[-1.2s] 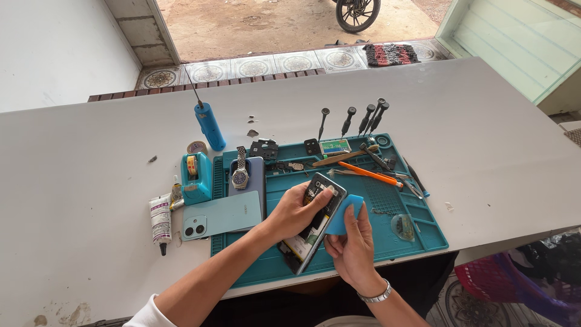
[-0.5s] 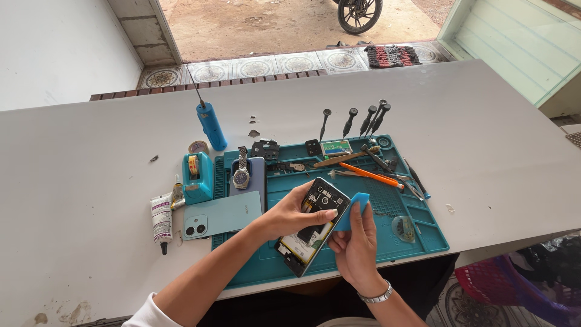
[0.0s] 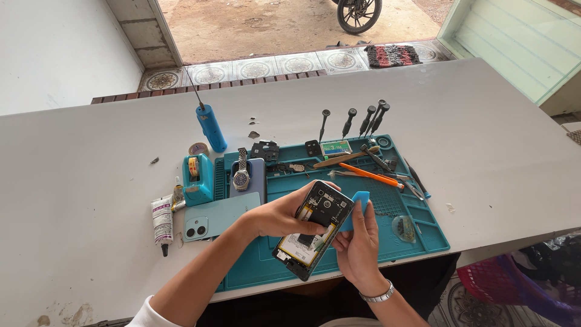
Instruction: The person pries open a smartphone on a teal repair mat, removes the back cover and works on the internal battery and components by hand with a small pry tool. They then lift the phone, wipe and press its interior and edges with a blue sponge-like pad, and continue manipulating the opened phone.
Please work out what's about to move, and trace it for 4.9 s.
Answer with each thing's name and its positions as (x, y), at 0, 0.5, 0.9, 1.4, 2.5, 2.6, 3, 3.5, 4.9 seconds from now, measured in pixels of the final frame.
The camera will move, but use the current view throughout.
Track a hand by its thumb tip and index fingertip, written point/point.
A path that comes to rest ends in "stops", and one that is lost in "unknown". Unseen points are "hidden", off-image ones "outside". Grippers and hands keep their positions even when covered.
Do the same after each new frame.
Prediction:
opened black smartphone: (313, 229) (314, 231) (309, 228) (305, 222) (293, 197) (295, 199) (298, 194) (308, 187) (293, 210)
blue plastic pry card: (355, 210) (358, 206) (354, 205) (353, 206) (329, 220) (331, 219) (332, 219) (337, 216) (339, 224)
left hand: (323, 234)/(336, 188) (314, 191)/(341, 178) (301, 175)/(343, 180) (299, 169)/(342, 184) (274, 155)/(307, 171) (274, 156)/(308, 170) (288, 169)/(301, 147) (333, 223)/(315, 159) (317, 198)/(308, 183)
right hand: (358, 206)/(351, 211) (357, 208)/(351, 209) (354, 207)/(347, 204) (360, 204)/(350, 208) (337, 212)/(332, 219) (338, 211)/(333, 217) (341, 211)/(335, 217) (346, 211)/(337, 214) (344, 218)/(339, 222)

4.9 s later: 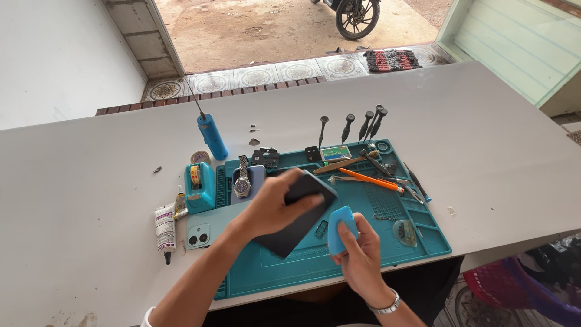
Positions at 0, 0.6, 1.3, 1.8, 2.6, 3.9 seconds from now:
opened black smartphone: (294, 216) (287, 246) (297, 221) (301, 229) (290, 235) (291, 241)
blue plastic pry card: (341, 229) (342, 219) (361, 210) (354, 209) (340, 213) (344, 221)
left hand: (318, 204)/(309, 189) (323, 237)/(307, 223) (321, 208)/(311, 198) (313, 199)/(325, 209) (311, 210)/(319, 213) (322, 232)/(327, 233)
right hand: (345, 223)/(341, 228) (335, 220)/(333, 220) (372, 218)/(355, 207) (372, 215)/(350, 207) (355, 218)/(336, 213) (360, 217)/(334, 215)

